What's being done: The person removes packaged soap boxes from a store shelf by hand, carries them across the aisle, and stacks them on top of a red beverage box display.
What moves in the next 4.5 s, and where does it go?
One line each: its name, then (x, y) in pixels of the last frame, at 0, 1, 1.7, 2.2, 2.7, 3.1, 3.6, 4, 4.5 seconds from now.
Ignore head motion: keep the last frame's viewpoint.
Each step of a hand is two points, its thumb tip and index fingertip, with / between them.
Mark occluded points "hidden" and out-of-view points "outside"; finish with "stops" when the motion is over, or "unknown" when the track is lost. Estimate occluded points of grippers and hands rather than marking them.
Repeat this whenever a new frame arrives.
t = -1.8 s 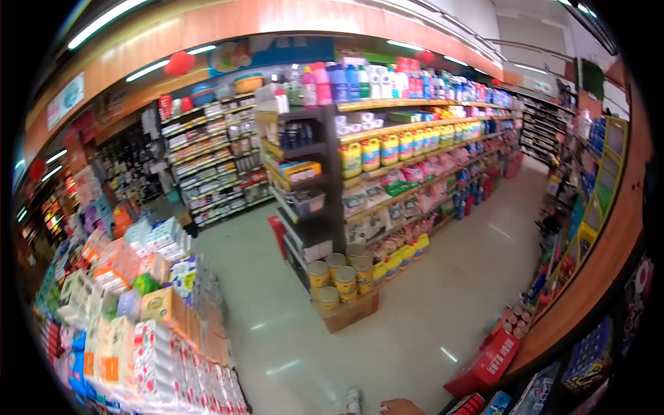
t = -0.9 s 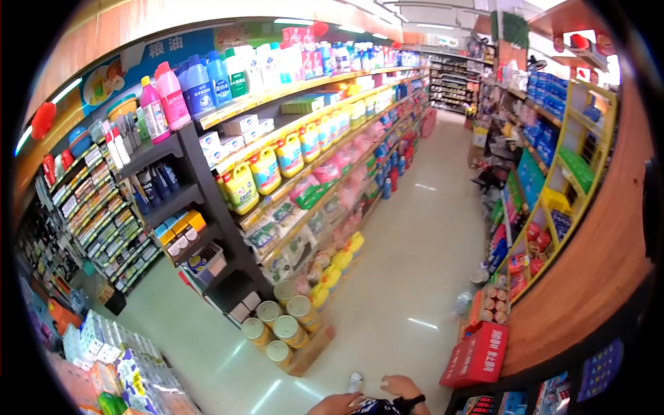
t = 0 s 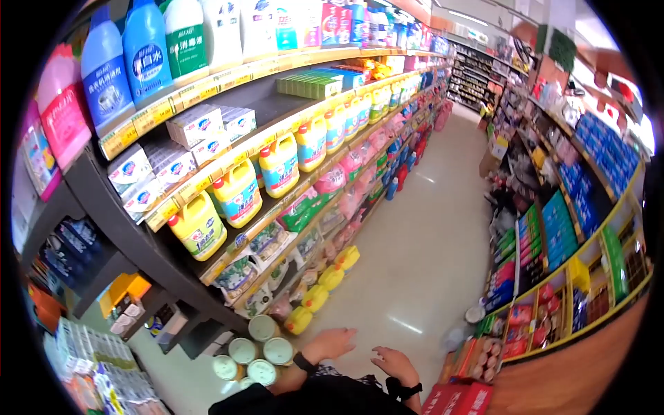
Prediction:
white soap box: (241, 123) (244, 117) (256, 120) (299, 243) (353, 387) outside outside hidden hidden
left hand: (352, 348)/(353, 334) (262, 126)/(254, 110) (256, 134)/(246, 117) (309, 251)/(293, 252) (364, 386)/(354, 397) outside outside unknown
right hand: (371, 359)/(372, 350) (259, 111)/(252, 97) (266, 119)/(262, 110) (301, 228)/(290, 226) (349, 376)/(340, 387) outside outside unknown

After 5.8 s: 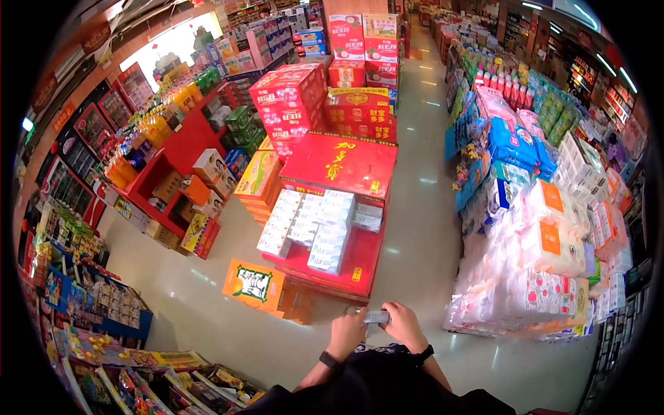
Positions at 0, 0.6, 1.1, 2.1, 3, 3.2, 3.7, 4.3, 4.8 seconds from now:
white soap box: (376, 316) (367, 253) (364, 224) (367, 226) (364, 231) (364, 231) hidden hidden hidden
left hand: (365, 325)/(365, 312) (365, 265)/(367, 249) (370, 254)/(359, 228) (374, 246)/(359, 229) (379, 364)/(386, 353) (391, 375)/(402, 364) outside outside unknown
right hand: (380, 323)/(384, 311) (375, 269)/(380, 259) (369, 239)/(379, 227) (367, 244)/(381, 234) (405, 351)/(408, 353) (412, 373)/(416, 374) outside outside unknown

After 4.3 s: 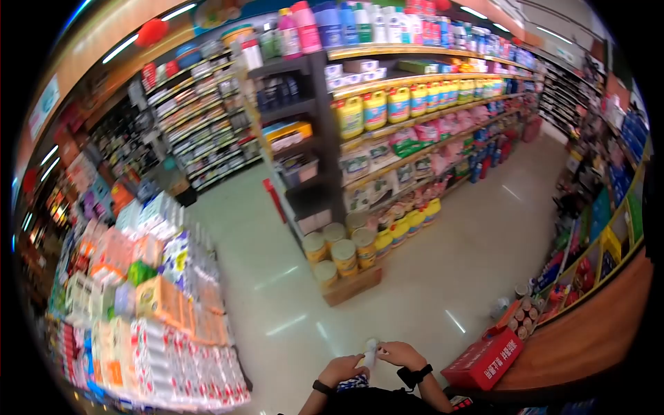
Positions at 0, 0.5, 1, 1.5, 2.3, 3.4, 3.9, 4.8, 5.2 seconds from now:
white soap box: hidden (379, 72) (379, 72) (379, 72) (379, 72) (402, 74) (407, 176) (363, 313) (338, 387)
left hand: (365, 367)/(364, 355) (418, 269)/(420, 260) (428, 193)/(426, 186) (418, 121)/(416, 116) (397, 76)/(393, 69) (413, 85)/(407, 81) (412, 178)/(401, 179) (375, 318)/(366, 325) (346, 381)/(336, 393)
right hand: (377, 357)/(379, 351) (443, 292)/(446, 291) (460, 227)/(461, 227) (439, 155)/(438, 153) (394, 72)/(392, 66) (407, 80)/(405, 78) (406, 170)/(403, 170) (349, 305)/(350, 312) (326, 380)/(324, 386)

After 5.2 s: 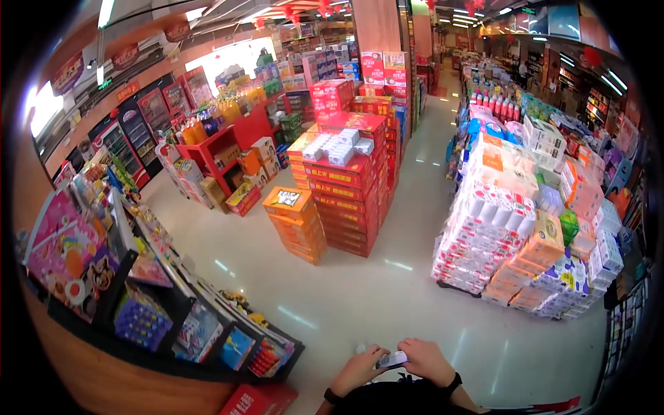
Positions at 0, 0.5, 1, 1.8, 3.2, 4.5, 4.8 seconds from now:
white soap box: (391, 360) (366, 294) (349, 232) (361, 189) (361, 156) stops
left hand: (388, 368)/(388, 353) (357, 300)/(362, 288) (344, 229)/(343, 226) (354, 187)/(357, 182) (362, 157)/(357, 149) (350, 213)/(354, 213) (348, 224)/(353, 225)
right hand: (406, 359)/(403, 353) (374, 292)/(374, 284) (360, 229)/(356, 223) (363, 187)/(366, 179) (362, 155)/(369, 148) (378, 219)/(385, 221) (367, 239)/(374, 243)

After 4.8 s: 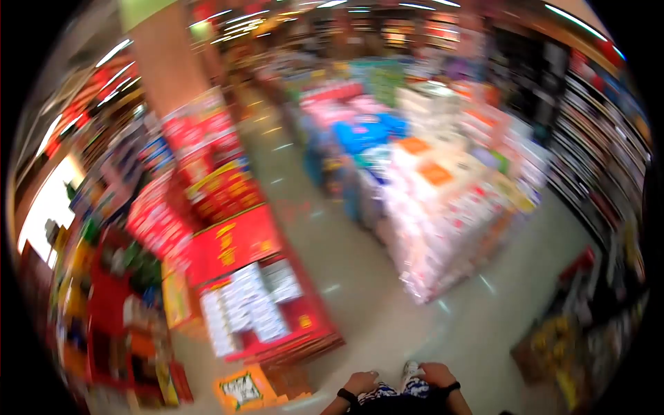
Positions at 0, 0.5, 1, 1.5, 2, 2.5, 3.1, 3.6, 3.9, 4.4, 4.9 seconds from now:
left hand: (378, 384)/(376, 376) (434, 385)/(435, 372) outside/(523, 414) outside unknown
right hand: (415, 376)/(419, 369) (472, 404)/(476, 401) outside outside unknown

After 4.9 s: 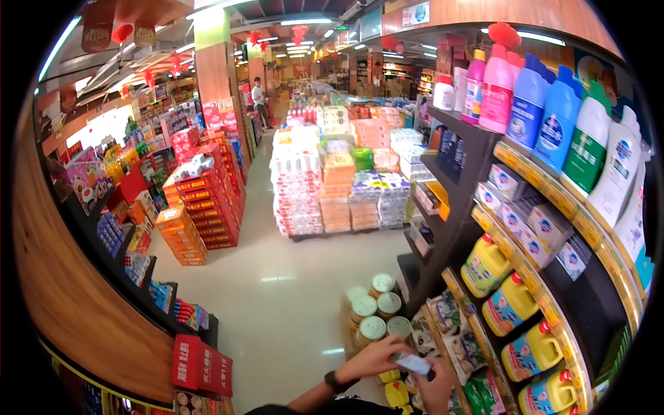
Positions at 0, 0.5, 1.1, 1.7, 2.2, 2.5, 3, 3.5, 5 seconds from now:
white soap box: (413, 364) (284, 330) (262, 251) (241, 217) (213, 192) (208, 192) (205, 180) (206, 170) (205, 169)
left hand: (402, 366)/(410, 352) (280, 336)/(277, 326) (259, 257)/(257, 252) (238, 222)/(237, 218) (211, 197)/(209, 192) (206, 197)/(203, 194) (203, 182)/(201, 181) (203, 173)/(202, 169) (209, 179)/(206, 175)
right hand: (417, 372)/(427, 363) (291, 334)/(292, 321) (265, 249)/(267, 244) (243, 216)/(245, 212) (216, 191)/(217, 188) (210, 190)/(210, 187) (207, 179)/(208, 175) (208, 171)/(209, 168) (206, 163)/(209, 161)

